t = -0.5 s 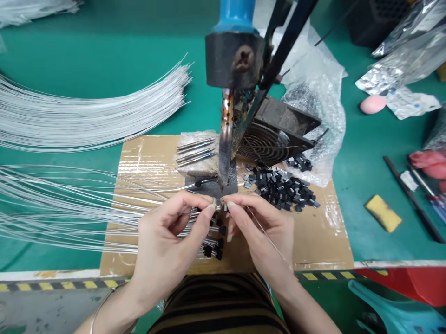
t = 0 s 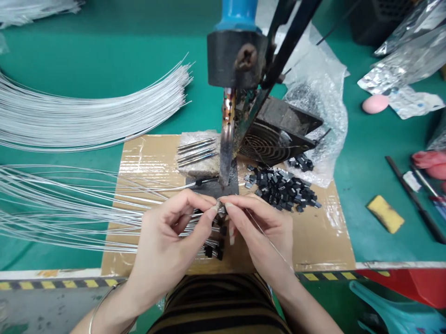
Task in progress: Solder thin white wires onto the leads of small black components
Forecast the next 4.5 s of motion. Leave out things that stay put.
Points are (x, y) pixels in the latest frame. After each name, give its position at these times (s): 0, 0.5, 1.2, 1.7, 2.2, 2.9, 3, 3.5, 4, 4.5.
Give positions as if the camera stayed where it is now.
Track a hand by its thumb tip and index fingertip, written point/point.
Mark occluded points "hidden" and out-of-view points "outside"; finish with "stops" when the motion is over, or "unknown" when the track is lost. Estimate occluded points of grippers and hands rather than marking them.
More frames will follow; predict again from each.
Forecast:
thin white wire: (197, 212) (197, 206) (196, 199) (196, 195) (195, 196) stops
small black component: (222, 209) (226, 203) (220, 199) (220, 197) (218, 198) stops
silver solder wire: (263, 234) (249, 209) (266, 236) (266, 232) (264, 231) (264, 232) stops
left hand: (218, 211)/(217, 216) (218, 204)/(218, 210) (217, 194)/(216, 198) stops
right hand: (227, 207)/(221, 203) (256, 210)/(247, 185) (240, 210)/(249, 225) (241, 208)/(249, 223) (240, 207)/(248, 225) (239, 209)/(246, 224) (239, 209)/(245, 224) stops

